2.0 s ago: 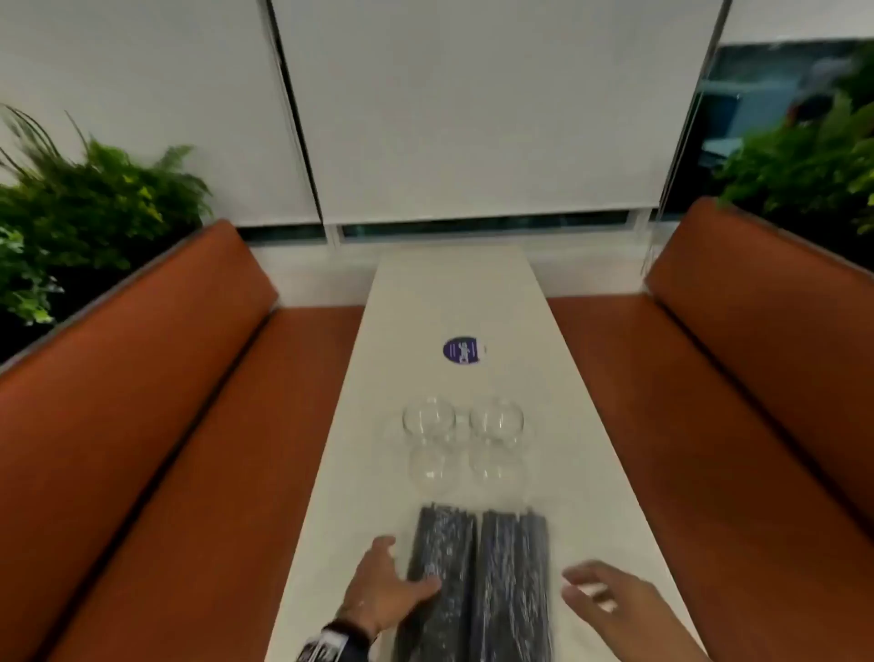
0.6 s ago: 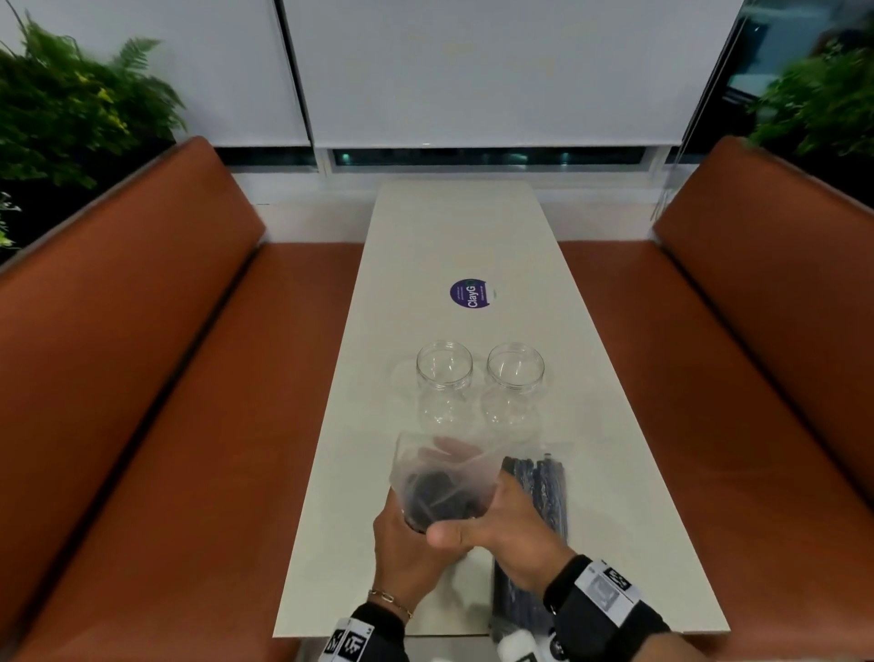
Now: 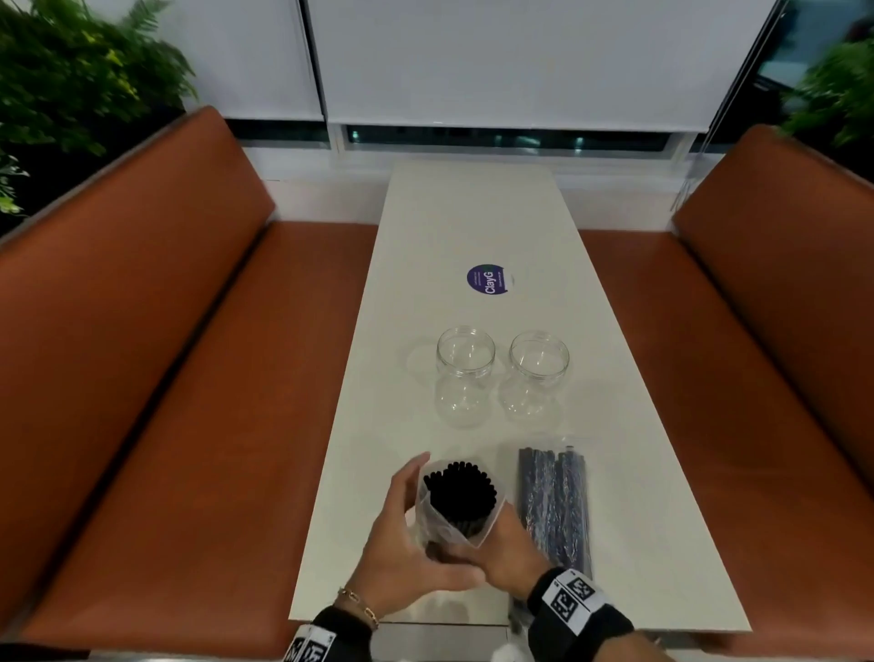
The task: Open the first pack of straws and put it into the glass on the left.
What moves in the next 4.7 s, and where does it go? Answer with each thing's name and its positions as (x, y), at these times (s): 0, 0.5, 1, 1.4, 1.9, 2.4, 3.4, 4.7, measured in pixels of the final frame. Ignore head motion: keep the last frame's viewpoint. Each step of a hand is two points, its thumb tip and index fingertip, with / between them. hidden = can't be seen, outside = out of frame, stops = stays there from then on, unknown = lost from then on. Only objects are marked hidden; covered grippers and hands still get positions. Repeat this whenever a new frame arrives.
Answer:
bundle of thin black straws: (459, 500) (447, 497) (477, 499) (435, 384) (433, 328) (424, 323) (461, 330) (469, 350)
narrow clear plastic wrapper: (457, 519) (450, 518) (462, 524) (424, 401) (432, 326) (418, 318) (472, 265) (405, 527)
left hand: (482, 582)/(440, 465) (485, 537)/(462, 495) (491, 553)/(474, 509) (426, 460)/(408, 422) (385, 353)/(384, 334) (382, 321)/(422, 256) (495, 207)/(472, 192) (288, 516)/(312, 544)
right hand: (428, 541)/(436, 489) (439, 565)/(443, 501) (466, 547)/(468, 466) (472, 429)/(495, 333) (434, 386)/(444, 307) (437, 371)/(454, 335) (439, 374)/(479, 318) (495, 464)/(491, 489)

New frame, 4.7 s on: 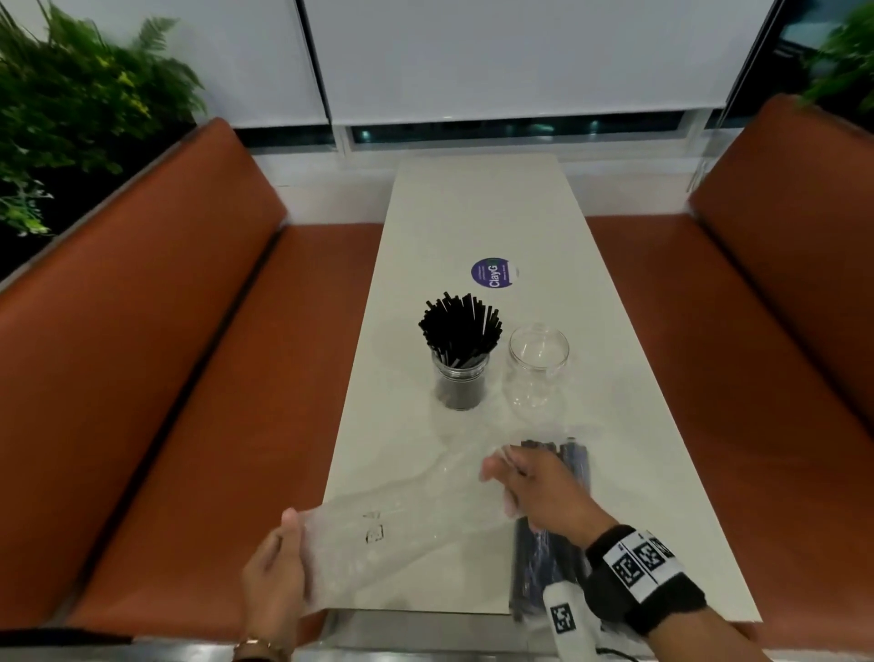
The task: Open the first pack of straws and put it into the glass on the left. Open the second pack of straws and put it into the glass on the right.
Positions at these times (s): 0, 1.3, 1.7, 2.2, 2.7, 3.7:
bundle of thick black straws: (549, 535) (549, 535) (577, 549) (609, 481) (615, 499) (613, 481)
narrow clear plastic wrapper: (403, 519) (406, 500) (406, 500) hidden hidden hidden
wide clear plastic wrapper: (549, 535) (549, 535) (578, 540) (597, 472) (590, 479) (597, 462)
left hand: (293, 509)/(318, 536) (494, 492)/(467, 451) (590, 445)/(570, 405) (545, 447)/(522, 443) (537, 425)/(530, 409) (515, 400)/(519, 401)
right hand: (491, 456)/(487, 481) (586, 427)/(579, 431) (607, 415)/(601, 427) (704, 411)/(689, 423) (655, 449)/(641, 385) (749, 462)/(751, 450)

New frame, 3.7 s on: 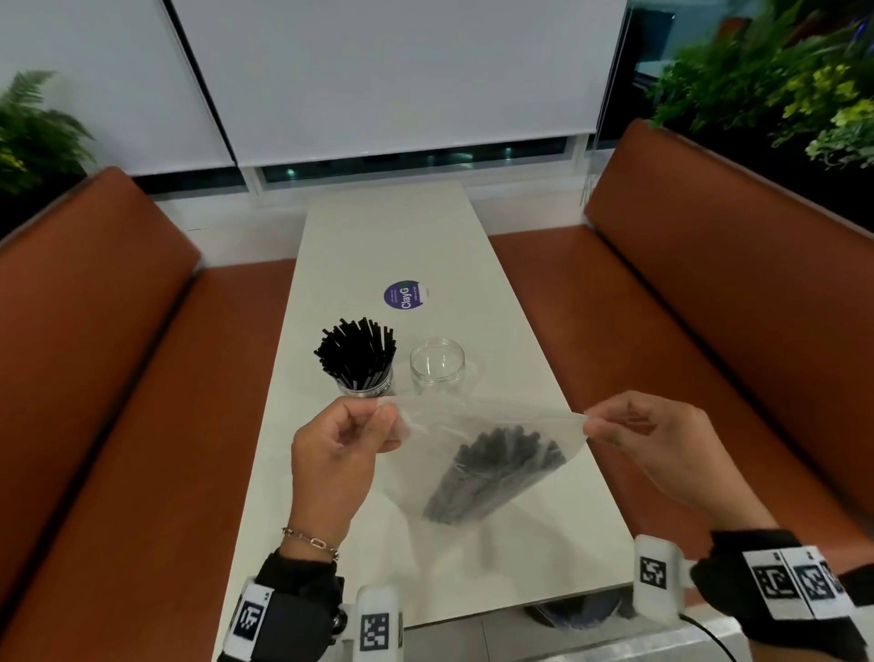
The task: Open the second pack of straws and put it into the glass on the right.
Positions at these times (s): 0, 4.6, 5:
bundle of thick black straws: (492, 472) (499, 472) (411, 453)
wide clear plastic wrapper: (478, 457) (472, 522) (391, 507)
left hand: (386, 411)/(390, 412) (501, 566)/(476, 519) (437, 512)/(412, 517)
right hand: (586, 433)/(587, 423) (460, 542)/(468, 483) (463, 418)/(470, 371)

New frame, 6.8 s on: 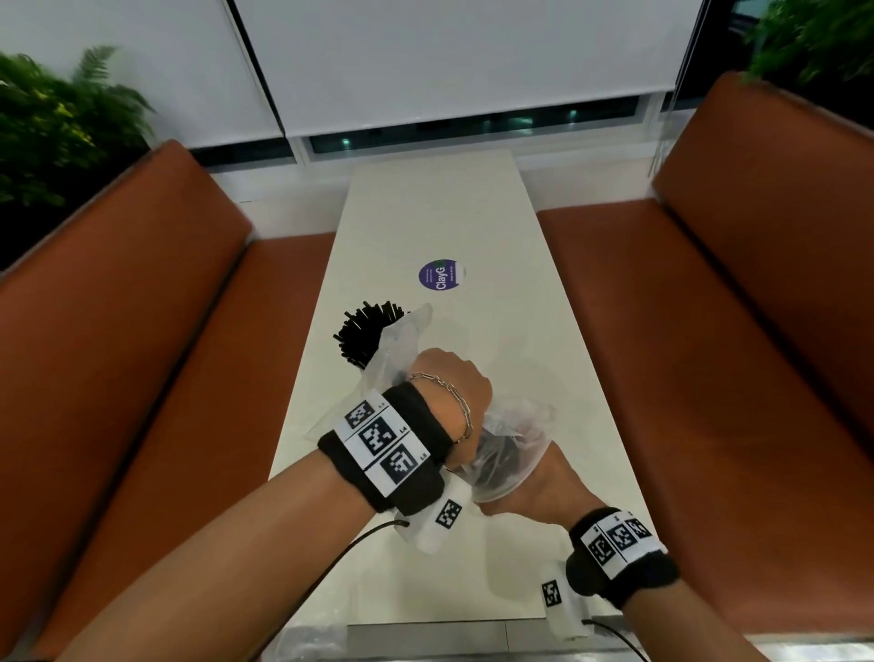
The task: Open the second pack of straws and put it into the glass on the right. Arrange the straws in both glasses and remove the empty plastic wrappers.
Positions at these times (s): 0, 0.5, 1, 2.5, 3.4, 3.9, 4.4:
bundle of thick black straws: (497, 450) (495, 459) (494, 466) (473, 352) stops
wide clear plastic wrapper: (494, 440) (500, 456) (505, 469) (426, 506) (424, 530) (418, 508) (366, 494)
clear glass jar: (503, 474) hidden hidden (475, 383) stops
right hand: (484, 509)/(486, 463) (485, 502)/(490, 457) (479, 478)/(484, 467) (516, 425)/(482, 446) (494, 480)/(508, 450) (499, 588)/(490, 572) (472, 550)/(474, 516)

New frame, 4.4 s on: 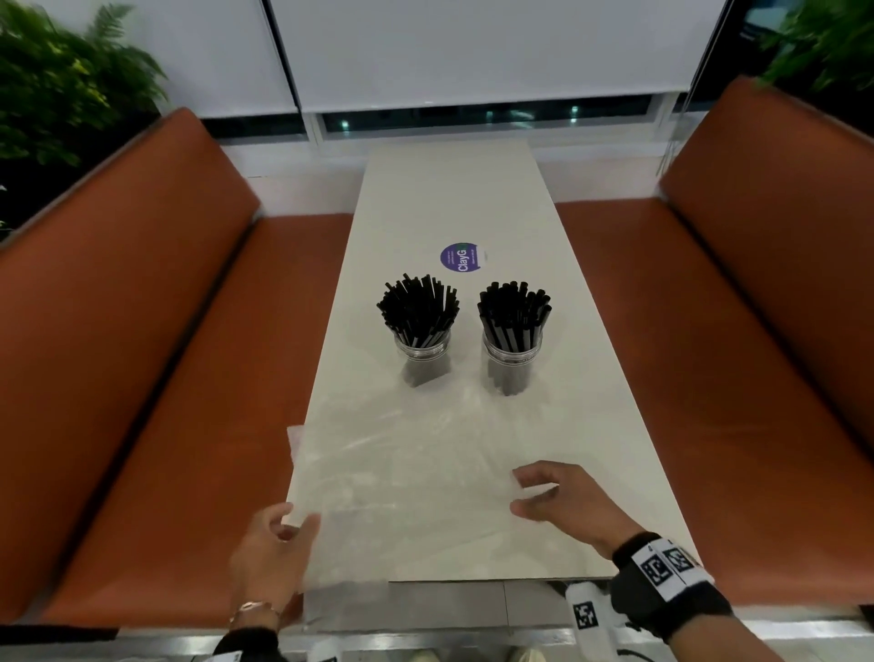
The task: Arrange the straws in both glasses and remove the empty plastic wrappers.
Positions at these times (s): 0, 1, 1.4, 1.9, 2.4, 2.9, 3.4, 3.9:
bundle of thin black straws: (421, 324) (421, 324) (421, 324) (421, 324) (421, 324) (421, 324) (404, 312) (405, 305)
bundle of thick black straws: (512, 328) (500, 313) (493, 306) (507, 313) stops
clear glass jar: (511, 360) hidden hidden (511, 342) (511, 340) (503, 341) stops
left hand: (314, 509)/(294, 508) (486, 321)/(513, 319) (509, 325)/(511, 327) (535, 363)/(495, 325) (537, 359)/(492, 319) (523, 388)/(459, 346) (435, 363)/(400, 316) (442, 352)/(408, 324)
right hand: (513, 512)/(512, 481) (477, 330)/(528, 276) (471, 313)/(496, 281) (483, 319)/(482, 281) (484, 322)/(481, 278) (478, 315)/(486, 244) (386, 333)/(408, 269) (387, 301)/(398, 285)

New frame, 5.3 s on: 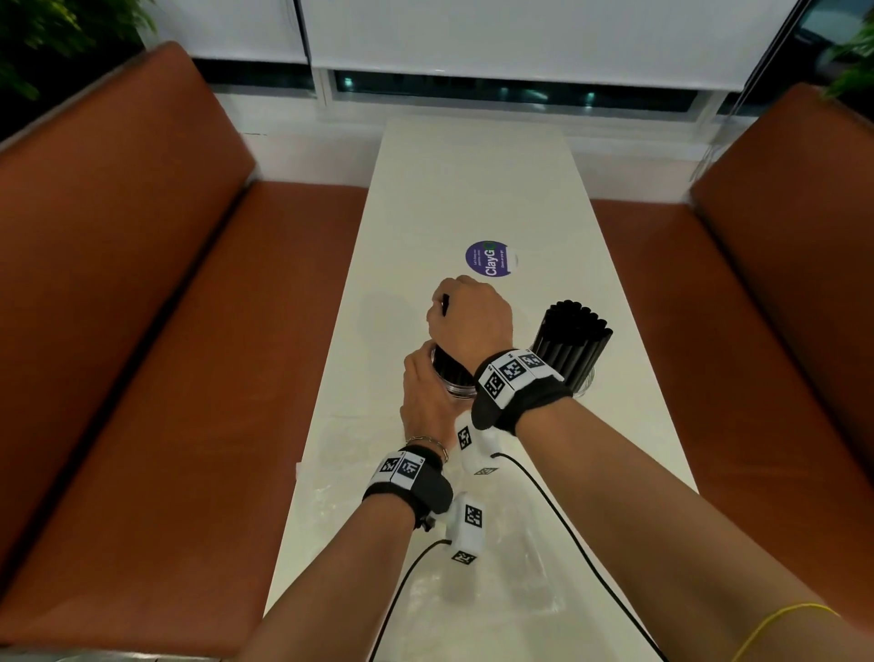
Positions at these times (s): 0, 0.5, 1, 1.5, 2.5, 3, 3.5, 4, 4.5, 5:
bundle of thin black straws: (448, 358) (447, 358) (451, 356) (466, 349) stops
narrow clear plastic wrapper: (356, 537) (356, 537) (356, 537) (356, 537) (356, 537) (356, 537) (356, 537) (356, 537) (356, 537) (371, 573)
wide clear plastic wrapper: (437, 532) (437, 532) (437, 532) (437, 532) (413, 576) outside (407, 641) (359, 568) (359, 566) (372, 580)
left hand: (480, 387)/(435, 347) (482, 380)/(438, 351) (484, 402)/(417, 349) (357, 470)/(309, 442) (306, 611)/(310, 581) outside outside (341, 554)/(330, 561) (348, 548)/(301, 516) (356, 548)/(358, 519)
right hand: (442, 304)/(440, 303) (428, 308)/(445, 293) (416, 307)/(446, 281) (518, 421)/(528, 413) (521, 573)/(518, 555) (556, 563)/(535, 580) (424, 492)/(410, 507) (373, 462)/(401, 424) (358, 506)/(403, 436) (373, 533)/(393, 497)

